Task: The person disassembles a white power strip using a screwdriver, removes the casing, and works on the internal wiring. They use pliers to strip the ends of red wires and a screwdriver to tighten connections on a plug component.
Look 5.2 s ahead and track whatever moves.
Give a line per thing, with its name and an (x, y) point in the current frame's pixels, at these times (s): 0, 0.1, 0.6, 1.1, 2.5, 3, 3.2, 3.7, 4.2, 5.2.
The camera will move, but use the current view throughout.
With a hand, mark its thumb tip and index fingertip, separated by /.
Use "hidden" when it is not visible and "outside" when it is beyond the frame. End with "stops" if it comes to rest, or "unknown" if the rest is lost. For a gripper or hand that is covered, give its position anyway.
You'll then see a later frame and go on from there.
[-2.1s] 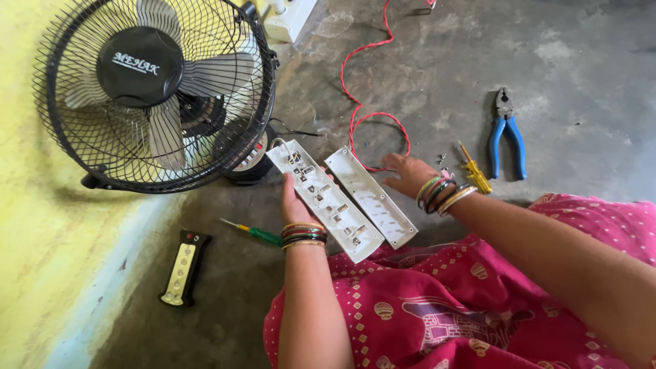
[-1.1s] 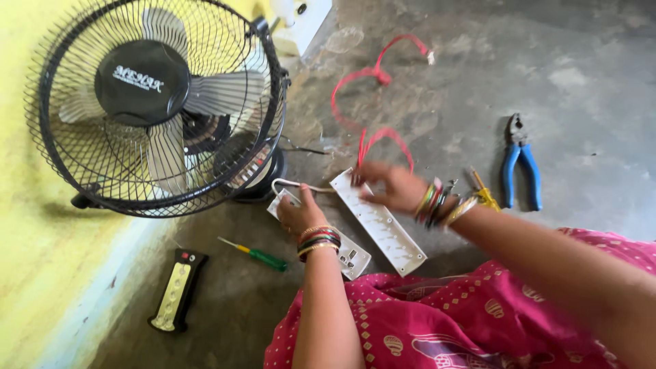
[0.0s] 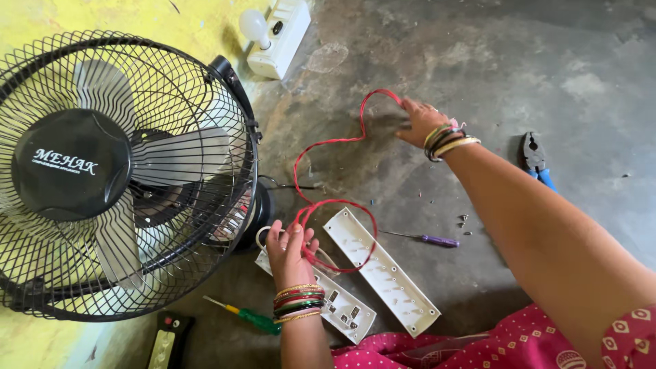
red twisted wire with plug pins: (301, 193) (293, 193) (356, 217) (359, 264) (369, 249) (352, 243) (357, 243) (347, 242) (343, 241) (349, 242)
blue-handled pliers: (537, 167) (537, 167) (537, 167) (537, 167) (537, 167) (537, 167) (534, 171) (480, 170) (407, 277) (437, 209)
left hand: (296, 229)/(278, 222) (294, 228)/(277, 221) (370, 266)/(345, 226) (422, 293)/(414, 282) (394, 251)/(383, 278) (364, 247)/(366, 270) (364, 247)/(371, 263) (338, 236)/(344, 251) (314, 234)/(326, 245) (331, 235)/(343, 246)
right hand: (399, 133)/(406, 101) (408, 141)/(409, 128) (419, 252)/(398, 217) (440, 283)/(428, 265) (407, 290)/(404, 271) (495, 209)/(519, 203) (505, 209)/(540, 192) (500, 222)/(488, 200) (476, 352)/(413, 304) (467, 304)/(435, 288)

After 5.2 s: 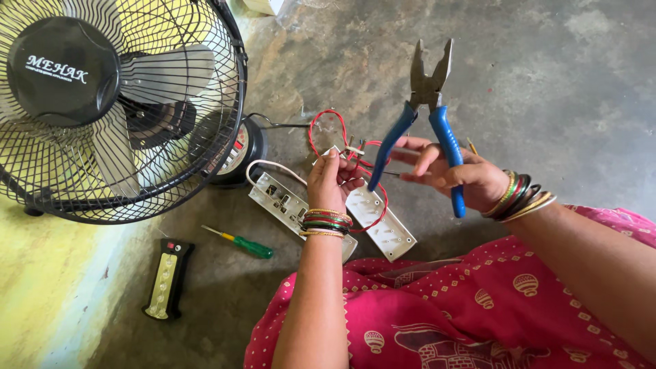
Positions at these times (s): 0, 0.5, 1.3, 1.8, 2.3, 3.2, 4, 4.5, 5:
red twisted wire with plug pins: (346, 152) (356, 152) (336, 160) (338, 158) (338, 159) (339, 159) (342, 166) (353, 167) (363, 167)
blue-handled pliers: (426, 113) (421, 114) (380, 184) (382, 184) (381, 182) (392, 166) (487, 115) (482, 125) (482, 125)
left hand: (330, 151)/(340, 163) (369, 158)/(380, 168) (312, 149)/(323, 159) (312, 149)/(323, 157) (317, 149)/(326, 160) (341, 153)/(338, 160) (335, 159)/(339, 164) (374, 175)/(377, 176) (387, 176)/(384, 181)
right hand: (445, 186)/(418, 175) (431, 184)/(402, 156) (413, 230)/(400, 221) (411, 228)/(402, 221) (409, 223)/(401, 217) (416, 203)/(415, 197) (488, 145)/(504, 138) (399, 176)/(391, 155) (401, 173)/(403, 181)

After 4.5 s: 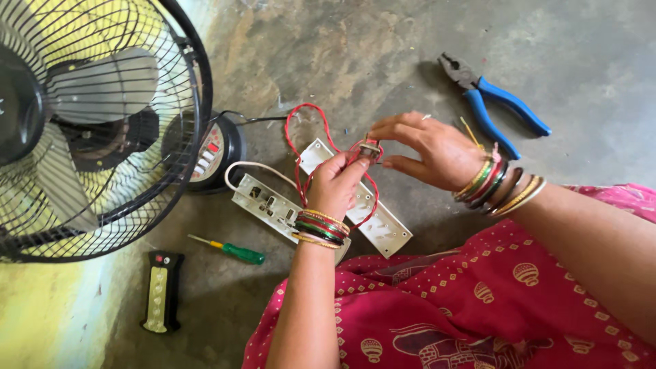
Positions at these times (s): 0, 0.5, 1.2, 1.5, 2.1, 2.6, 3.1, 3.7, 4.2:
red twisted wire with plug pins: (340, 154) (350, 154) (352, 154) (351, 154) (344, 158) (335, 140) (331, 143) (329, 151) (350, 158)
left hand: (365, 161)/(368, 161) (377, 161)/(375, 166) (386, 166)/(372, 156) (380, 155)/(374, 150) (372, 157)/(368, 158) (378, 159)/(374, 154) (378, 157)/(374, 155) (381, 160)/(374, 157) (401, 166)/(396, 163)
right hand: (388, 162)/(378, 140) (392, 158)/(395, 165) (398, 140)/(408, 162) (396, 146)/(393, 143) (391, 163)/(392, 167) (407, 157)/(391, 142) (398, 163)/(401, 159) (395, 159)/(393, 147) (420, 105)/(412, 117)

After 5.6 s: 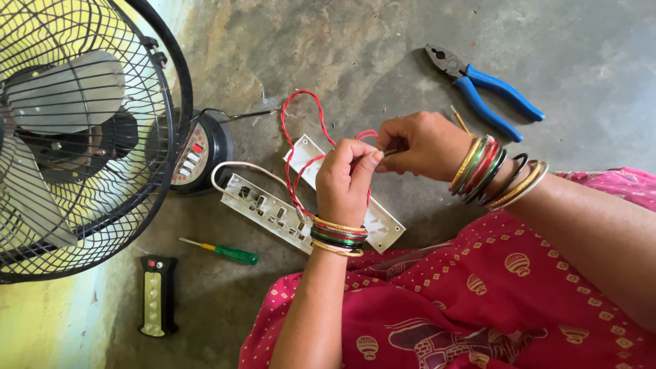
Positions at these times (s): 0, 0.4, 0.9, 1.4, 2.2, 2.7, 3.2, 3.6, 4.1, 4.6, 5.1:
red twisted wire with plug pins: (335, 146) (334, 144) (328, 141) (331, 146) (338, 150) (349, 153) (352, 153) (351, 156) (350, 156) (342, 161) (344, 158)
left hand: (377, 152)/(370, 156) (361, 143)/(355, 149) (365, 145)/(357, 151) (380, 158)/(373, 162) (355, 141)/(349, 145) (344, 141)/(347, 148) (348, 144)/(349, 150) (365, 150)/(366, 155) (367, 151)/(367, 157) (364, 156)/(363, 152) (363, 150)/(361, 152)
right hand: (379, 165)/(384, 157) (376, 167)/(377, 157) (382, 147)/(383, 139) (385, 140)/(382, 135) (375, 158)/(374, 152) (383, 153)/(372, 119) (388, 141)/(374, 134) (381, 140)/(379, 136) (387, 128)/(387, 155) (396, 142)/(376, 127) (385, 150)/(379, 139)

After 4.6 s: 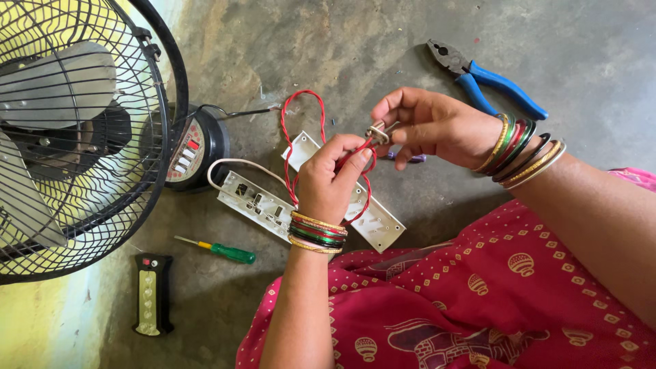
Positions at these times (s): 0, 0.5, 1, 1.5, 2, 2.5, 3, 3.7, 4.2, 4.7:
red twisted wire with plug pins: (343, 157) (345, 153) (334, 130) (335, 126) (331, 122) (328, 124) (333, 131) (334, 133) (332, 136) (322, 135)
left hand: (366, 152)/(364, 148) (365, 146)/(362, 148) (374, 150)/(363, 146) (372, 146)/(363, 144) (369, 147)/(358, 138) (376, 148)/(364, 141) (363, 144)/(356, 147) (381, 151)/(374, 137) (402, 159)/(377, 141) (353, 159)/(354, 142)
right hand: (398, 138)/(378, 122) (387, 145)/(381, 134) (385, 141)/(377, 134) (387, 140)/(385, 129) (383, 149)/(380, 135) (391, 141)/(384, 144) (378, 151)/(380, 143) (402, 125)/(389, 138) (409, 140)/(397, 154) (382, 140)/(368, 140)

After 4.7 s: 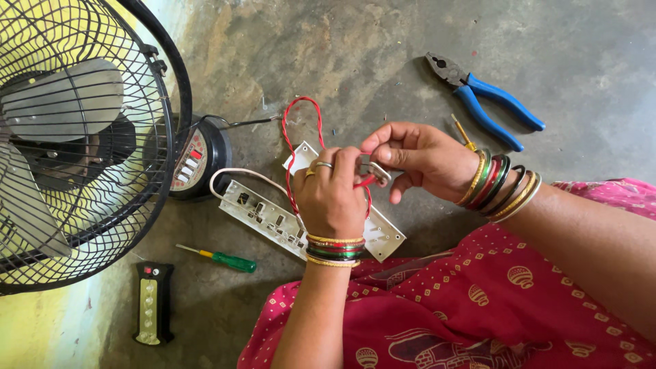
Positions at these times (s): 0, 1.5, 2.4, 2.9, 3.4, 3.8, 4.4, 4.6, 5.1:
red twisted wire with plug pins: (322, 147) (331, 152) (328, 142) (331, 160) (328, 157) (326, 158) (327, 160) (327, 160) (334, 149)
purple-handled screwdriver: (396, 172) (396, 172) (396, 172) (411, 111) (381, 146) (374, 150) stops
left hand: (353, 170)/(353, 154) (343, 155)/(338, 150) (308, 155)/(305, 149) (312, 155)/(312, 147) (305, 157)/(305, 151) (305, 157)/(305, 151) (312, 156)/(312, 151) (313, 155)/(313, 150) (328, 161)/(317, 145)
right hand: (381, 153)/(367, 151) (381, 150)/(371, 135) (421, 157)/(423, 152) (421, 111)/(428, 96) (401, 144)/(400, 128) (395, 145)/(396, 130) (397, 143)/(399, 132) (398, 142)/(399, 131) (387, 152)/(390, 135)

